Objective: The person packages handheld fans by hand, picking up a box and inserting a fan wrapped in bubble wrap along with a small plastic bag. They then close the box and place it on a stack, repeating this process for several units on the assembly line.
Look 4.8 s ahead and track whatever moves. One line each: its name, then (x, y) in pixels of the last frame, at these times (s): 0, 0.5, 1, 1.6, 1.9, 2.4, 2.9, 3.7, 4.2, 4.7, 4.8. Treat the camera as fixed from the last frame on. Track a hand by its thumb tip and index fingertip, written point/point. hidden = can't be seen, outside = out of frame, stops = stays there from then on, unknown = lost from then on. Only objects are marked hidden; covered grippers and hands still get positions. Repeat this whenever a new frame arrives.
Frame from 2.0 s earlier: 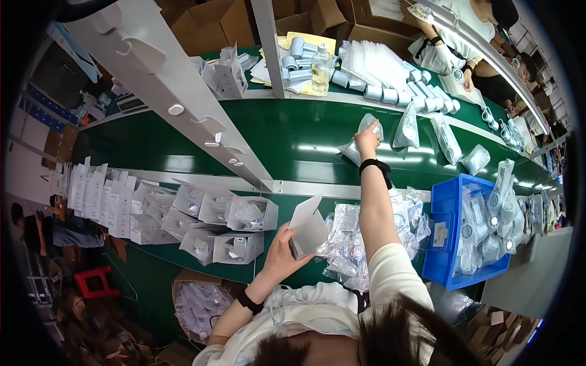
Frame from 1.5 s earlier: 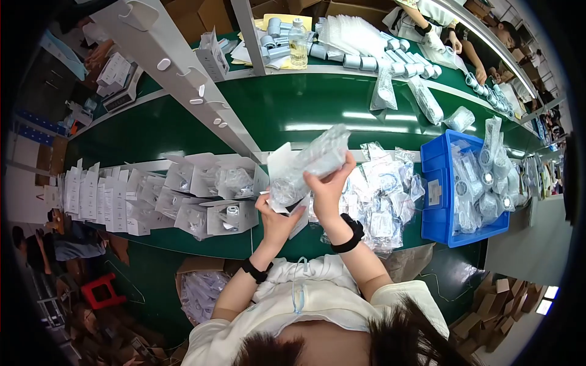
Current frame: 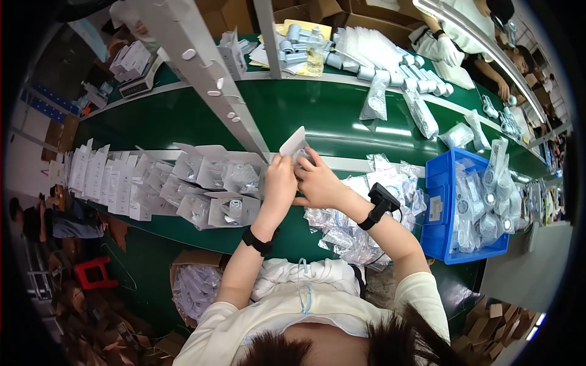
white fan box: (291, 160) (277, 177) (213, 256) (95, 131) (140, 116) (108, 125) stops
white fan box: (149, 202) (149, 202) (149, 202) (149, 202) (149, 202) (149, 202) (156, 113) (121, 102) stops
white fan box: (176, 190) (176, 190) (176, 190) (176, 190) (176, 190) (176, 190) (176, 190) (176, 190) (155, 135) (130, 115) (130, 115)
white fan box: (187, 165) (187, 165) (187, 165) (187, 165) (187, 165) (182, 163) (185, 101) (150, 103) stops
white fan box: (212, 171) (212, 171) (212, 171) (212, 171) (212, 171) (212, 171) (212, 171) (200, 118) (157, 90) stops
white fan box: (244, 177) (244, 177) (244, 177) (244, 177) (244, 177) (244, 177) (244, 177) (244, 177) (244, 177) (272, 174) (277, 171)
bubble-wrapped fan: (299, 163) (308, 167) hidden hidden hidden (146, 121) (146, 121) (146, 121) hidden hidden hidden
left hand: (288, 167)/(288, 165) (275, 238)/(273, 226) (228, 288)/(196, 242) (120, 130)/(101, 118) (166, 119)/(148, 110) (154, 161)/(160, 151) (170, 113)/(176, 107) (161, 178)/(182, 159) (166, 128)/(170, 128) (147, 157)/(149, 137) (144, 169)/(146, 147)
right hand: (298, 196)/(303, 187) (300, 189)/(319, 156) (288, 266)/(295, 217) (269, 211)/(280, 195) (267, 199)/(279, 181) (211, 149)/(208, 140) (213, 79)/(209, 73) (223, 95)/(223, 95) (262, 189)/(272, 165) (315, 167)/(317, 160) (324, 164)/(326, 156)

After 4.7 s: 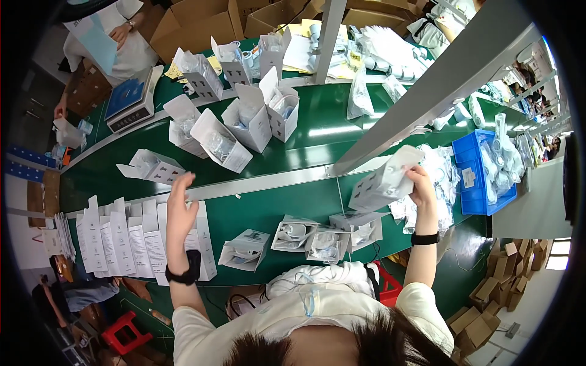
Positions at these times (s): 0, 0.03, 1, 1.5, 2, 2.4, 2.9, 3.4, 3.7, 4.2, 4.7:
white fan box: (245, 250) (245, 250) (293, 131) stops
white fan box: (385, 183) (392, 179) (347, 120) stops
white fan box: (294, 234) (294, 234) (294, 234) (294, 234) (305, 224) (382, 202) (380, 108) (419, 115) stops
white fan box: (327, 245) (327, 245) (327, 245) (327, 245) (327, 245) (425, 187) (427, 112) (440, 115) stops
white fan box: (359, 229) (359, 229) (360, 230) (372, 101) (393, 103) (424, 107) stops
bubble-wrapped fan: (359, 94) (359, 94) (359, 94) (359, 94) (359, 94) (359, 94) (359, 94) hidden hidden hidden (263, 47)
left hand: (199, 202)/(192, 175) (199, 219)/(195, 189) (293, 157)/(276, 123) (264, 260)/(264, 213) (300, 241)/(288, 206) (371, 220)/(352, 186) (388, 127)/(365, 110) (334, 208)/(327, 195) (297, 44)/(293, 45) (286, 85)/(282, 87) (258, 30)/(248, 32)
right hand: (405, 168)/(400, 160) (412, 163)/(408, 156) (358, 247)/(358, 207) (373, 116)/(388, 103) (347, 248)/(359, 203) (394, 208)/(408, 176) (395, 118)/(417, 108) (433, 170)/(442, 160) (442, 202)/(447, 195) (447, 245)/(451, 240) (430, 191)/(431, 182)

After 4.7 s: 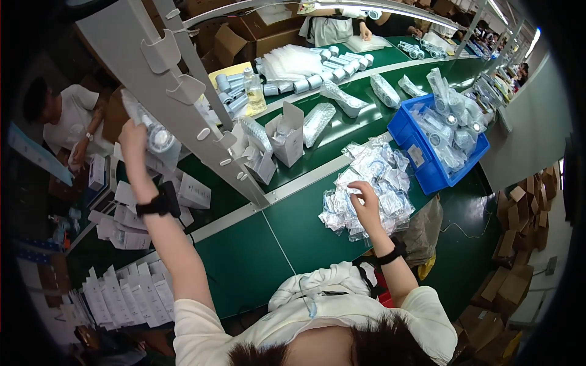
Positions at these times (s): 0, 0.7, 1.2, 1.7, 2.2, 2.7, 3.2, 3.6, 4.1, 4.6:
white fan box: (287, 135) (287, 135) (287, 135) (287, 135) (262, 142) (275, 134) (213, 174) stops
row of flat white boxes: (126, 295) (126, 295) (126, 295) (126, 295) (126, 295) (126, 295) (137, 298) (127, 301) (152, 297) (163, 289)
white fan box: hidden hidden hidden hidden (173, 288) (173, 288) (173, 288) (176, 295) (215, 277) (250, 252)
white fan box: hidden hidden hidden hidden hidden (177, 287) (177, 287) (178, 296) (207, 283) (211, 279)
bubble-wrapped fan: (154, 133) (307, 220) (305, 221) (308, 216) (306, 219) stops
bubble-wrapped fan: (256, 133) (256, 133) (289, 125) (338, 164) hidden hidden hidden hidden hidden (323, 176)
left hand: (142, 124)/(140, 126) (304, 236)/(299, 226) (306, 237)/(296, 226) (312, 232)/(300, 221) (307, 240)/(297, 228) (145, 346)/(140, 346) (110, 333)/(110, 326) (113, 327)/(116, 320) (136, 326)/(139, 320) (130, 338)/(132, 334)
right hand: (353, 194)/(351, 185) (243, 139)/(236, 134) (277, 141)/(280, 140) (329, 172)/(321, 157) (269, 154)/(285, 129) (282, 142)/(280, 138) (257, 245)/(249, 236) (174, 290)/(180, 272) (213, 280)/(215, 265) (244, 262)/(245, 243)

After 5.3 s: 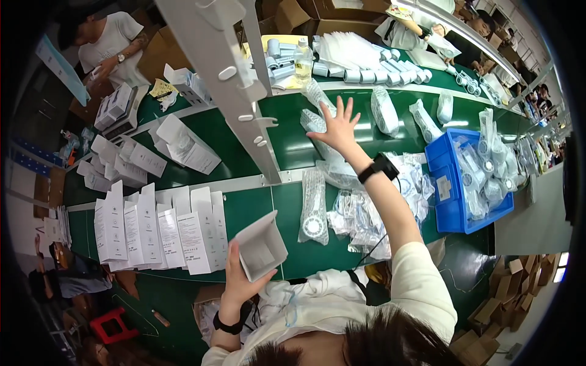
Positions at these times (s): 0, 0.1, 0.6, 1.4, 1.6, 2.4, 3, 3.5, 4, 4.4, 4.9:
white fan box: (260, 247) (277, 249) (268, 208) (283, 198) (287, 202) (275, 219) (274, 220) (274, 218) (272, 217) (269, 219) (299, 90)
white fan box: (197, 236) (197, 236) (197, 236) (197, 236) (197, 236) (197, 236) (197, 236) (197, 236) (197, 236) (204, 232) (274, 237)
bubble-wrapped fan: (313, 207) (313, 207) (313, 207) (325, 200) (337, 176) (281, 222) (274, 221) (274, 218) (273, 220) (272, 218) (305, 90)
bubble-wrapped fan: (316, 133) (316, 133) (378, 159) (409, 179) stops
bubble-wrapped fan: (318, 96) (318, 96) (394, 110) (412, 159) stops
bubble-wrapped fan: (385, 112) (385, 112) (385, 112) (385, 112) (385, 112) (385, 112) (385, 112) (385, 112) (385, 112) (385, 112) (340, 116)
small plastic accessory bag: hidden hidden hidden hidden hidden (350, 205) (272, 237) (271, 234) (271, 231) (278, 231) hidden
left hand: (272, 273)/(227, 242) (284, 271)/(248, 237) (281, 235)/(246, 197) (293, 221)/(266, 201) (298, 218)/(269, 203) (286, 234)/(267, 219) (267, 221)/(262, 220) (265, 222)/(260, 219) (264, 223)/(261, 219) (201, 228)/(175, 215) (284, 244)/(256, 217)
right hand: (312, 135)/(323, 107) (310, 128)/(318, 104) (385, 137)/(397, 121) (324, 188)/(336, 164) (348, 168)/(374, 149) (352, 207)/(346, 192) (292, 239)/(281, 234) (290, 245)/(288, 234) (287, 249)/(282, 236) (292, 236)/(294, 194) (295, 111)/(322, 83)

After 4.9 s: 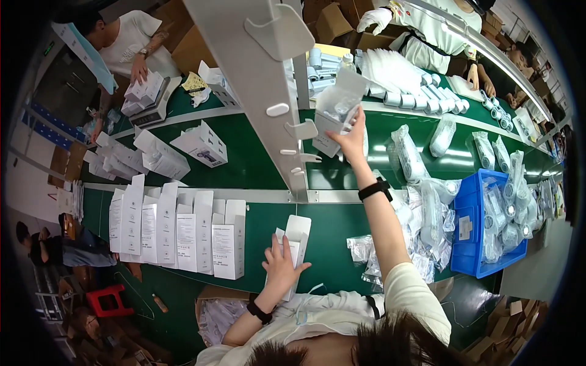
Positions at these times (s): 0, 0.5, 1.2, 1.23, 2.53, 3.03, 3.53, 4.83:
white fan box: (337, 114) (317, 137) stops
white fan box: (289, 256) (289, 256) (309, 231) (309, 231) (312, 235) (325, 247) (318, 255) (360, 128)
white fan box: (228, 242) (228, 242) (228, 242) (228, 242) (228, 242) (228, 242) (228, 242) (280, 258)
bubble-wrapped fan: (444, 188) (444, 188) (444, 188) (444, 188) (450, 176) (443, 181) stops
bubble-wrapped fan: (350, 155) (347, 142) (354, 245) (358, 248) (336, 246) (341, 267) hidden (365, 125)
small plastic accessory bag: hidden hidden hidden hidden hidden (382, 241) (310, 262) hidden
left hand: (299, 265)/(275, 235) (297, 255)/(288, 227) (322, 242)/(292, 230) (323, 243)/(293, 232) (315, 255)/(289, 240) (320, 263)/(315, 252) (309, 243)/(304, 239) (281, 255)/(263, 224)
right hand: (328, 133)/(358, 106) (348, 140)/(359, 121) (336, 220)/(357, 194) (336, 224)/(354, 197) (444, 193)/(443, 173) (386, 249)/(381, 243) (332, 264)/(324, 262) (342, 155)/(361, 121)

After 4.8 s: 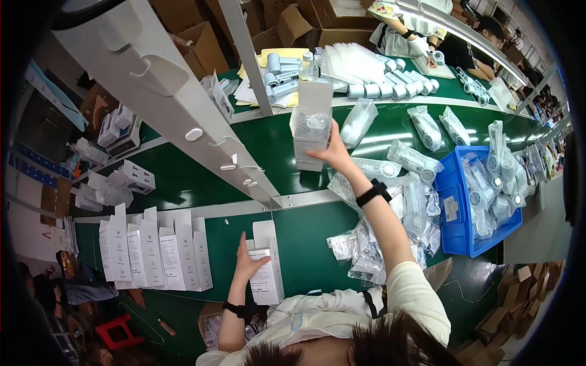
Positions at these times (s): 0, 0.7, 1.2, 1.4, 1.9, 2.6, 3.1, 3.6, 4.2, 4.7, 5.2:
white fan box: (312, 128) (215, 172) stops
white fan box: (265, 265) (296, 216) (301, 211) (292, 219) (285, 241) (288, 237) (281, 240) (281, 239) (309, 224) (288, 123) (285, 124)
white fan box: (179, 252) (179, 252) (179, 252) (179, 252) (179, 252) (179, 252) (179, 252) (179, 252) (177, 256) (182, 255) (269, 265)
bubble-wrapped fan: (313, 124) (286, 145) stops
bubble-wrapped fan: (358, 124) (349, 133) (321, 198) (298, 229) (290, 247) (286, 243) (277, 248) (276, 247) (301, 231) (283, 122) hidden
bubble-wrapped fan: (375, 168) (375, 168) (375, 168) (375, 168) (375, 168) (375, 168) (375, 168) (375, 168) (375, 168) (375, 168) (294, 185)
small plastic accessory bag: (342, 246) (342, 246) (341, 246) (340, 246) (339, 246) (291, 265) (278, 268) (277, 266) (310, 249) hidden hidden
left hand: (266, 262)/(244, 234) (300, 246)/(284, 215) (318, 232)/(287, 219) (310, 240)/(279, 229) (289, 255)/(275, 239) (277, 241)/(274, 238) (275, 240)/(272, 236) (276, 240)/(273, 237) (196, 255)/(178, 238) (193, 265)/(178, 241) (265, 256)/(241, 231)
right hand: (308, 157)/(324, 119) (352, 120)/(367, 113) (302, 205)/(326, 189) (312, 219)/(312, 205) (345, 242)/(342, 231) (317, 244)/(310, 242) (304, 256)/(289, 255) (298, 259)/(288, 255) (314, 247)/(315, 203) (289, 141)/(305, 112) (295, 185)/(293, 165)

